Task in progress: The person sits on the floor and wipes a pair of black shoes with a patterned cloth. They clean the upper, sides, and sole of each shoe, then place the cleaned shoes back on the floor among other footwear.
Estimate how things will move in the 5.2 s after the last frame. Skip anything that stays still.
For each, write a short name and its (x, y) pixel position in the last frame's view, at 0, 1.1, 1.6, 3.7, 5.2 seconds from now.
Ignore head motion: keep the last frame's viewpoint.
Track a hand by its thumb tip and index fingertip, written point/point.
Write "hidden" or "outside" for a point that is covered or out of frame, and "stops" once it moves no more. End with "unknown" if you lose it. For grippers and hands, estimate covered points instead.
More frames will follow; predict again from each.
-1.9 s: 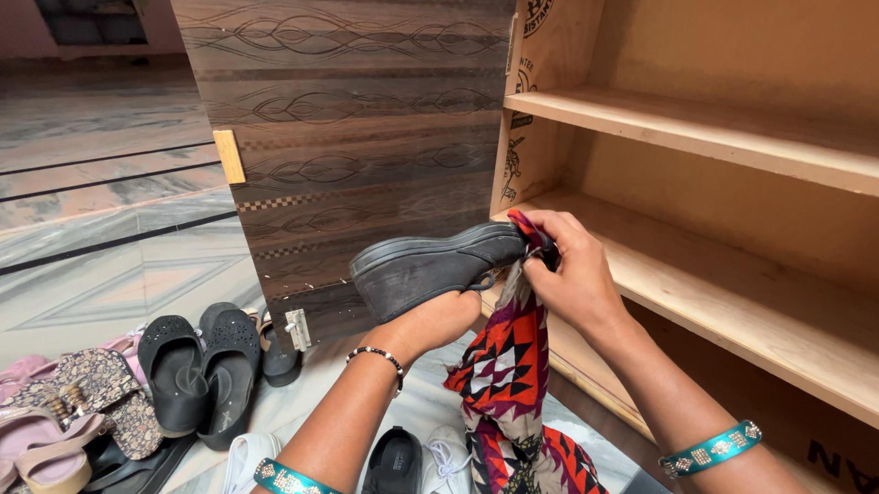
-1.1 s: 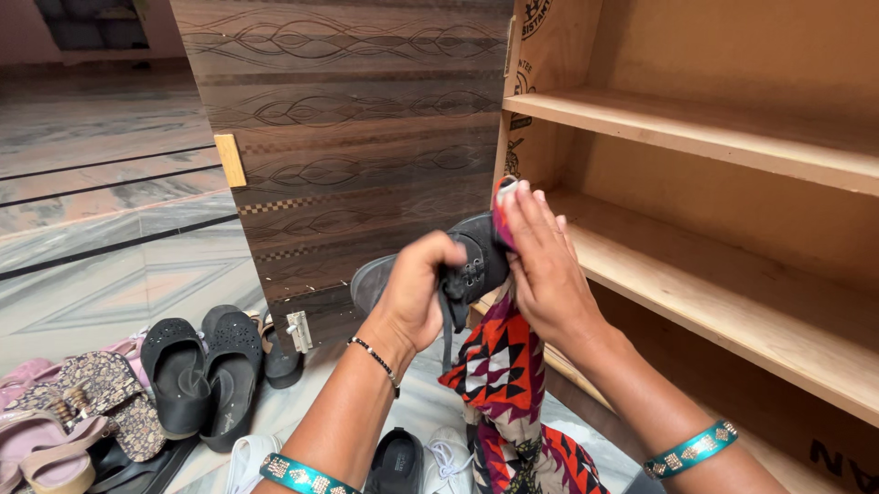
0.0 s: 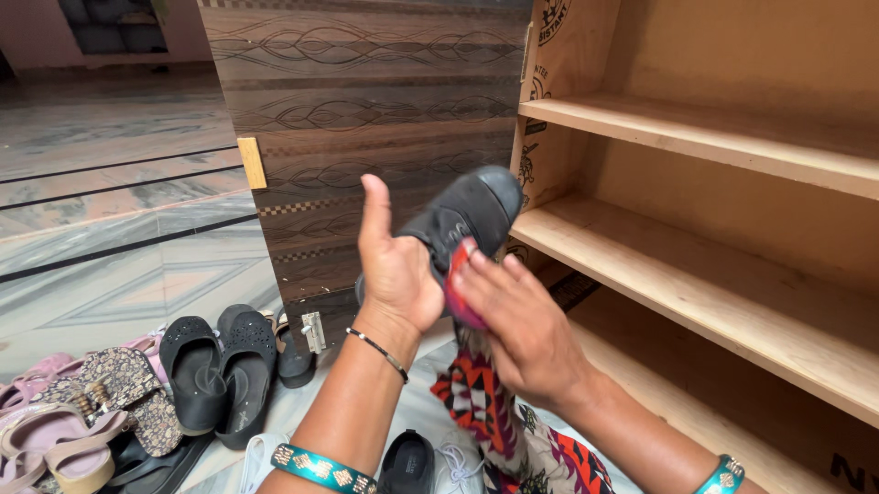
black lace-up sneaker: (450, 226) (472, 242) (454, 239) hidden (438, 489)
red patterned cloth: (483, 398) (506, 388) (485, 392) (517, 286) outside
left hand: (360, 176)/(476, 187) (425, 177)/(519, 200) (393, 184)/(484, 202) unknown
right hand: (486, 325)/(459, 274) (519, 290)/(494, 227) (498, 296)/(481, 254) (527, 148)/(507, 136) outside

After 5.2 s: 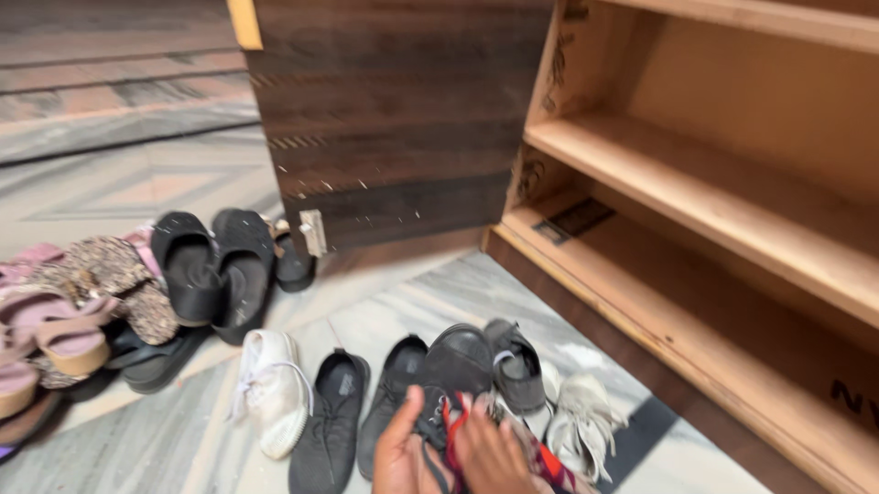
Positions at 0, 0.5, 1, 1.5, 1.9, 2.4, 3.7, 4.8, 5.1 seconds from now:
black lace-up sneaker: (448, 384) (442, 378) (473, 390) (440, 374) (484, 394) (515, 389) (473, 404) (467, 401) (477, 427)
red patterned cloth: (538, 460) (551, 454) (501, 481) outside outside outside outside outside outside
left hand: (415, 393)/(451, 380) (424, 376)/(461, 374) (459, 395)/(483, 380) (440, 386)/(450, 370) (464, 385)/(484, 380) (512, 476)/(505, 435) (439, 372)/(460, 394) (419, 372)/(449, 381) (458, 374)/(477, 413)
right hand: (466, 454)/(467, 422) (458, 458)/(462, 413) (513, 413)/(515, 392) (489, 453)/(486, 444) (520, 415)/(504, 399) (553, 395)/(535, 397) (522, 490)/(462, 457) (514, 493)/(450, 479) (526, 445)/(480, 419)

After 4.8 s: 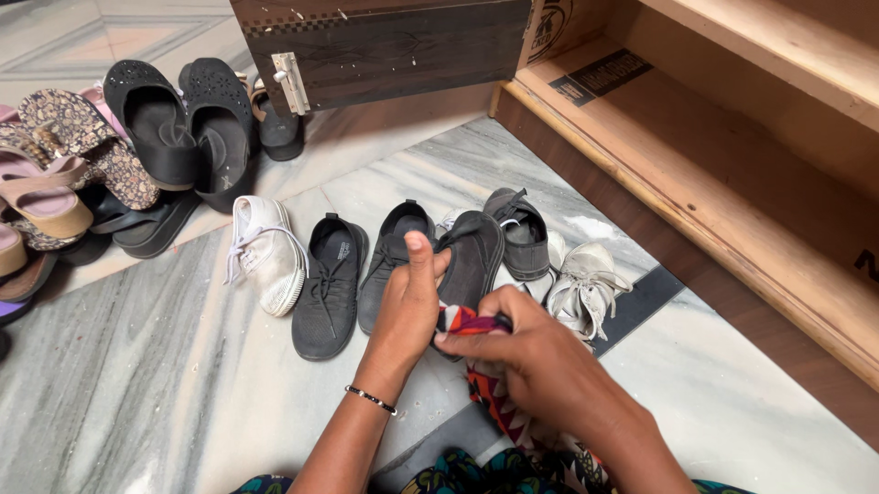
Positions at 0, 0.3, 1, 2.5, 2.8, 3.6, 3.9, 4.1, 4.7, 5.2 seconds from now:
black lace-up sneaker: (464, 274) (474, 299) (467, 276) (514, 291) (499, 268) (470, 246) (484, 263) stops
red patterned cloth: (497, 398) (521, 391) (508, 405) (547, 379) (538, 369) (497, 375) (523, 381) (499, 393) (506, 391) (507, 381)
left hand: (412, 240)/(444, 256) (455, 244)/(475, 287) (424, 235)/(465, 270) (491, 301)/(492, 309) (488, 279)/(488, 289) (464, 261)/(466, 267) (483, 296)/(480, 282) (480, 300)/(481, 275) (468, 302)/(474, 279) (484, 300)/(478, 291)
right hand: (512, 361)/(445, 347) (527, 316)/(479, 290) (490, 325)/(471, 292) (589, 258)/(563, 239) (542, 277)/(542, 243) (515, 310)/(492, 268) (537, 280)/(533, 246) (485, 303)/(486, 276) (494, 308)/(491, 273) (512, 298)/(509, 263)

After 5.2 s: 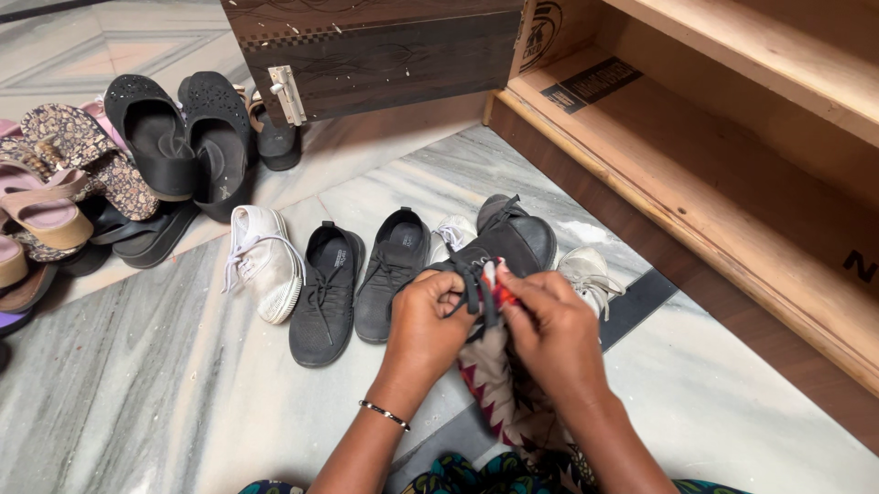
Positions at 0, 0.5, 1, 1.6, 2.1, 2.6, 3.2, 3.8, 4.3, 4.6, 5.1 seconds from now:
black lace-up sneaker: (481, 266) (476, 260) (491, 267) (487, 276) (488, 288) (478, 283) (493, 286) (489, 280) stops
left hand: (479, 308)/(474, 299) (462, 302)/(457, 280) (487, 305)/(483, 301) (479, 313)/(469, 239) (492, 308)/(494, 277) (468, 302)/(466, 243) (483, 288)/(478, 280) (465, 284)/(457, 272) (473, 289)/(463, 259) (488, 297)/(474, 254) (486, 303)/(463, 242)
right hand: (507, 306)/(503, 271) (484, 322)/(479, 303) (532, 286)/(529, 264) (508, 296)/(504, 270) (526, 295)/(516, 262) (501, 319)/(499, 300) (514, 297)/(511, 280) (502, 316)/(484, 293) (511, 311)/(494, 294) (526, 297)/(514, 277) (514, 306)/(500, 290)

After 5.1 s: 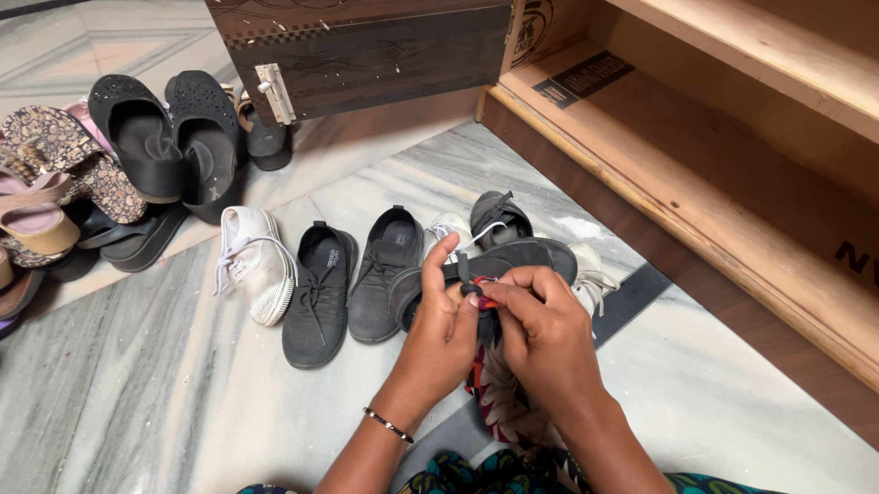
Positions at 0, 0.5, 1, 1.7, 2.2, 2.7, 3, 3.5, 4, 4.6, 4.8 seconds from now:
black lace-up sneaker: (485, 274) (478, 274) (486, 286) (490, 291) (492, 289) (488, 287) (491, 288) (488, 286) (490, 288) (494, 289) (481, 289)
left hand: (480, 299)/(455, 238) (472, 312)/(461, 234) (482, 316)/(499, 272) (485, 296)/(486, 272) (484, 295)/(484, 271) (475, 291)/(473, 265) (481, 292)/(479, 265) (472, 289)/(472, 259) (480, 288)/(483, 260) (479, 287)/(484, 260) (461, 278)/(470, 253)
right hand: (508, 302)/(494, 286) (497, 304)/(494, 280) (526, 285)/(529, 264) (508, 297)/(510, 286) (510, 301)/(513, 292) (504, 306)/(508, 299) (509, 299)/(511, 290) (505, 301)/(506, 294) (517, 291)/(514, 281) (527, 282)/(538, 274) (497, 306)/(486, 287)

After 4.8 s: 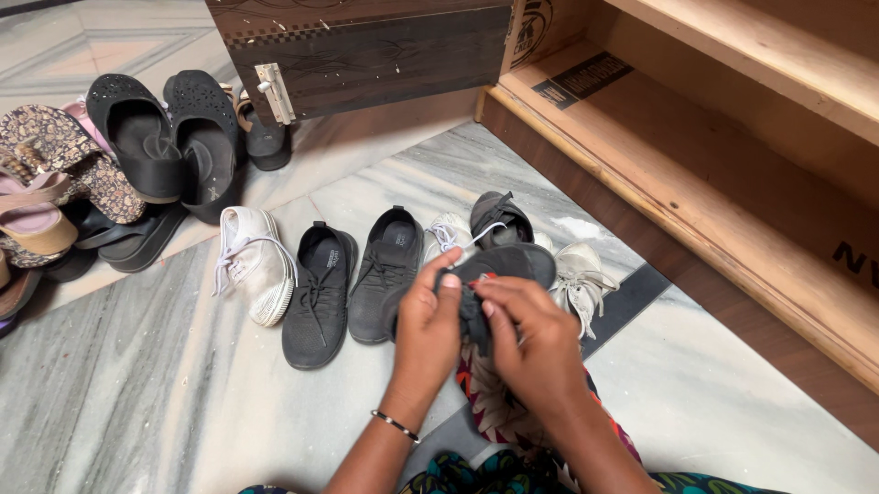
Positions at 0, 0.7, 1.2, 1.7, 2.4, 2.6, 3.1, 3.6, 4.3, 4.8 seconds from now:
black lace-up sneaker: (477, 288) (485, 286) (489, 332) (497, 309) (492, 304) (497, 300) (477, 298) (480, 280) (480, 281) (481, 288)
red patterned cloth: (494, 398) (515, 385) (521, 409) (536, 378) (527, 390) (524, 385) (518, 385) (519, 364) (508, 386) (517, 393)
left hand: (456, 277)/(465, 252) (493, 320)/(475, 253) (510, 339)/(458, 257) (514, 337)/(478, 258) (502, 336)/(468, 244) (509, 323)/(484, 246) (495, 308)/(490, 283) (478, 290)/(469, 266) (478, 293)/(476, 261) (475, 291)/(472, 269)
right hand: (492, 305)/(481, 286) (516, 284)/(515, 260) (490, 300)/(494, 285) (548, 264)/(528, 262) (513, 287)/(516, 275) (543, 263)/(539, 269) (498, 299)/(494, 266) (531, 269)/(512, 264) (495, 298)/(494, 285) (486, 317)/(483, 305)

